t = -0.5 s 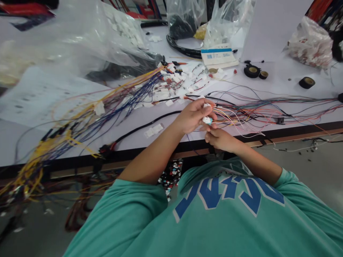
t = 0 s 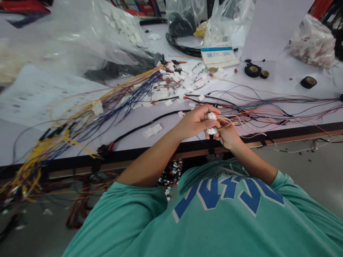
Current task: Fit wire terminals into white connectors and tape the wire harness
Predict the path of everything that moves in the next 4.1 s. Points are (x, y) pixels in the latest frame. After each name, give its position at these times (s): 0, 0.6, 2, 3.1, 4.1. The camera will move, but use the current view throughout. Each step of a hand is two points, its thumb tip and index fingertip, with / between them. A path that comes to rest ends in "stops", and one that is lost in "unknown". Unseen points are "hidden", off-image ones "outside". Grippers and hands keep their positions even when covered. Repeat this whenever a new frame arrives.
white and teal connector with yellow wires: (212, 131) (223, 140) (221, 142) (221, 143) hidden
left hand: (222, 124)/(221, 115) (214, 112)/(211, 112) (217, 110)/(209, 114) (218, 120)/(215, 118) (217, 119)/(214, 119)
right hand: (207, 124)/(212, 125) (217, 117)/(224, 121) (215, 120)/(217, 127) (217, 122)/(220, 127) unknown

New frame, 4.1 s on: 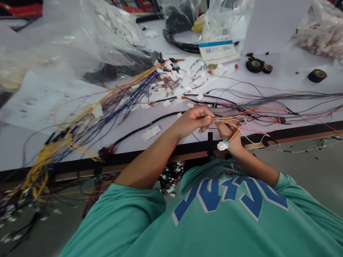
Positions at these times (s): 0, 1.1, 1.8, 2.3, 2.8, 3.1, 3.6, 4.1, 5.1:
white and orange connector with pink and white wires: (209, 119) (206, 116) (203, 111) (206, 110) (207, 117) (211, 128) (202, 113) (200, 110) (197, 114)
white and teal connector with yellow wires: hidden (215, 138) (206, 142) (206, 142) (206, 142) (206, 140) hidden hidden (198, 124)
left hand: (215, 121)/(212, 119) (212, 118)/(208, 116) (210, 112)/(205, 112) (214, 113)/(207, 111) (212, 122)/(209, 115) (210, 147)/(213, 130) (211, 117)/(211, 113) (210, 109)/(210, 110) (211, 119)/(204, 118)

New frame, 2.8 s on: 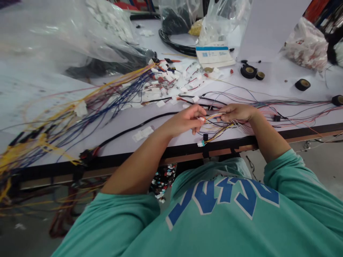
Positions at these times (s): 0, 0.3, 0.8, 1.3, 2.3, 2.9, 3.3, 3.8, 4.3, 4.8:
white and orange connector with pink and white wires: (203, 119) (207, 129) (198, 114) (197, 111) (193, 114) (193, 121) (194, 109) (197, 107) (197, 105) (198, 103)
white and teal connector with yellow wires: (201, 143) (201, 142) hidden hidden (193, 126) (193, 123) (193, 120) (193, 114) stops
left hand: (208, 124)/(205, 117) (205, 149)/(208, 132) (207, 119)/(207, 115) (206, 112)/(206, 112) (206, 121)/(200, 120) (202, 132)/(199, 129) (204, 114)/(199, 113) (201, 106)/(198, 106) (201, 104)/(198, 104) (199, 104)/(198, 103)
right hand: (220, 122)/(218, 123) (220, 123)/(219, 125) (213, 116)/(218, 121) (207, 126)/(204, 115) (211, 119)/(211, 121) (220, 78)/(218, 78) (248, 31)/(242, 41) (233, 127)/(232, 119) (234, 114)/(233, 114) (257, 132)/(257, 129)

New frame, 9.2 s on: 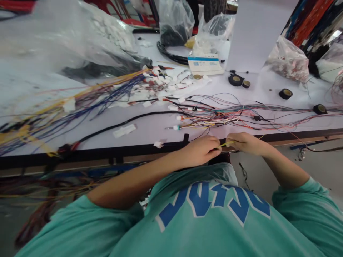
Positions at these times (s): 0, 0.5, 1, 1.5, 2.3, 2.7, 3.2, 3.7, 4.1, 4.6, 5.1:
yellow wire with red terminal sleeves: (224, 145) (210, 147) (206, 139) (204, 135) (209, 128) (208, 137) (207, 130) (209, 130) (212, 138) (212, 139) (202, 121)
small white connector with blue wires: (159, 144) (159, 144) (153, 132) (156, 122) (155, 145) stops
left hand: (219, 153)/(219, 154) (196, 145)/(195, 137) (188, 129)/(189, 120) (186, 124)/(186, 123) (193, 136)/(194, 137) (188, 130)/(187, 129) (185, 125)/(184, 128) (187, 126)/(183, 126) (191, 127)/(186, 128) (190, 127)/(185, 129) (217, 138)/(210, 132)
right hand: (227, 143)/(230, 149) (212, 123)/(210, 125) (211, 128)/(210, 128) (210, 123)/(207, 128) (185, 123)/(195, 125) (189, 127)/(189, 127) (195, 125)/(197, 126) (196, 124)/(199, 127) (191, 128)/(199, 130) (194, 128)/(197, 130) (192, 109)/(199, 110)

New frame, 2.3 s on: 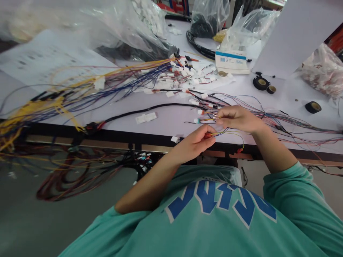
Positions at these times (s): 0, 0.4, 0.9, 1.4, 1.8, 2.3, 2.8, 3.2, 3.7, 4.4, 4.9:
yellow wire with red terminal sleeves: (235, 133) (232, 143) (230, 134) (233, 135) (233, 144) (233, 145) (225, 123) (237, 125) (230, 120) (229, 115) (225, 115)
left hand: (217, 138)/(215, 140) (215, 133)/(210, 130) (212, 126)/(207, 128) (212, 127)/(206, 126) (215, 128)/(208, 128) (214, 128)/(207, 128) (239, 145)/(230, 136) (252, 157)/(243, 157) (217, 128)/(207, 129) (220, 105)/(217, 102) (220, 105)/(219, 102)
right hand: (213, 125)/(220, 127) (213, 128)/(212, 127) (218, 127)/(220, 128) (219, 126)/(221, 129) (213, 129)/(220, 132) (215, 129)/(218, 131) (218, 109)/(224, 112) (225, 104)/(228, 107) (222, 109)/(226, 111) (223, 104)/(226, 116) (223, 106)/(227, 114)

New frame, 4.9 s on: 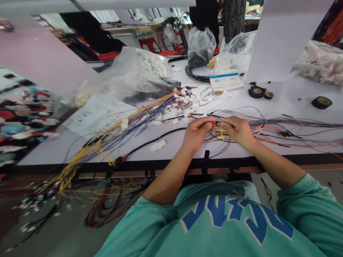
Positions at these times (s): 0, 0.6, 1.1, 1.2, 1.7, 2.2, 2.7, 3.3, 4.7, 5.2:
yellow wire with red terminal sleeves: (222, 131) (221, 132) (223, 134) (222, 135) (227, 134) (217, 127) (216, 125) (218, 129) stops
left hand: (214, 124)/(214, 120) (215, 125)/(213, 121) (218, 127)/(216, 123) (219, 128)/(218, 124) (220, 126)/(219, 122) (214, 122)/(211, 119) (213, 122)/(209, 117) (217, 122)/(211, 126) (217, 129)/(218, 124) (219, 130)/(218, 125)
right hand: (218, 124)/(224, 129) (224, 127)/(225, 129) (225, 129)/(226, 132) (223, 130)/(225, 133) (219, 124)/(223, 127) (216, 134)/(216, 136) (216, 126)/(220, 135) (215, 127)/(218, 130) (215, 129)/(213, 132) (216, 131)/(219, 135)

